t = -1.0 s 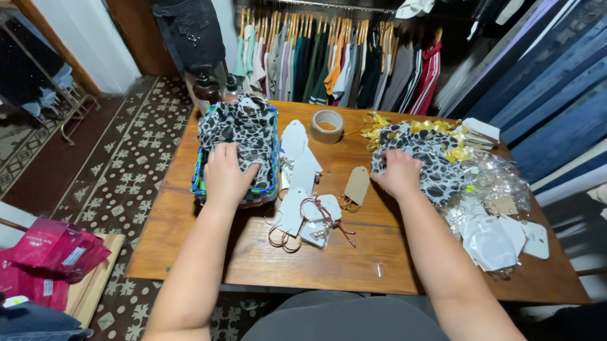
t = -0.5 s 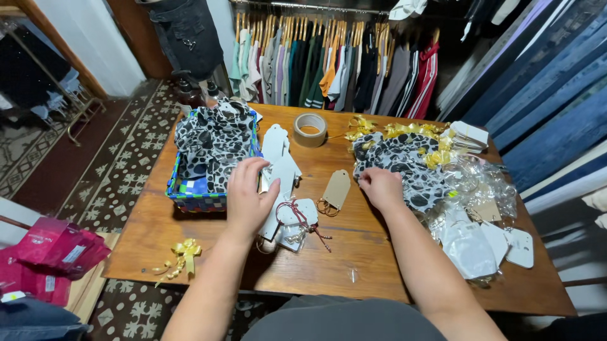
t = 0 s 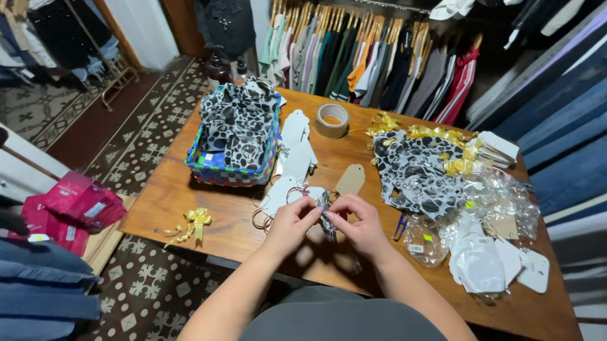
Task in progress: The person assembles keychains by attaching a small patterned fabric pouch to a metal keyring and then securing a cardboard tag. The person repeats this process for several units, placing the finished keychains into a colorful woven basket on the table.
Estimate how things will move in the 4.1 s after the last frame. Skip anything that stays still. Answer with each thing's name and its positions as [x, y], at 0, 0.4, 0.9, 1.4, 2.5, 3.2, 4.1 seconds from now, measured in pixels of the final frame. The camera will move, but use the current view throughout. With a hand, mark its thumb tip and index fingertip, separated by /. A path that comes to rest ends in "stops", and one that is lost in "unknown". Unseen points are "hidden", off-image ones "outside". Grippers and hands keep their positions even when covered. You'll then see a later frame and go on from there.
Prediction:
small black-and-white patterned fabric pouch: [325, 214] [307, 212] [270, 229] [268, 239] [270, 225] stops
bundle of white tags with red cord: [308, 196] [308, 196] [308, 196] [308, 196] [316, 198] [316, 230] [360, 196]
left hand: [321, 208]/[320, 212] [297, 228]/[290, 231] [276, 247]/[272, 230] [276, 249]/[269, 232] [331, 223]/[334, 229] [305, 224]/[311, 229] [278, 222]/[274, 241]
right hand: [327, 216]/[328, 213] [310, 233]/[316, 211] [287, 239]/[288, 232] [284, 244]/[289, 237] [324, 199]/[323, 192] [319, 226]/[317, 224] [369, 176]/[364, 173]

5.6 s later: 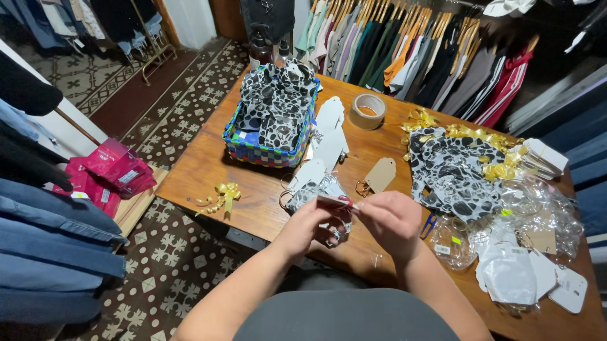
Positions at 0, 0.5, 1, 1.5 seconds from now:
small black-and-white patterned fabric pouch: [306, 197] [306, 197] [320, 201] [329, 198]
bundle of white tags with red cord: [335, 203] [341, 209] [377, 200] [375, 207]
left hand: [337, 208]/[348, 208] [339, 208]/[341, 203] [350, 215]/[341, 200] [336, 205]/[329, 206]
right hand: [355, 203]/[353, 205] [349, 223]/[365, 179] [372, 206]/[375, 201] [371, 212]/[376, 204]

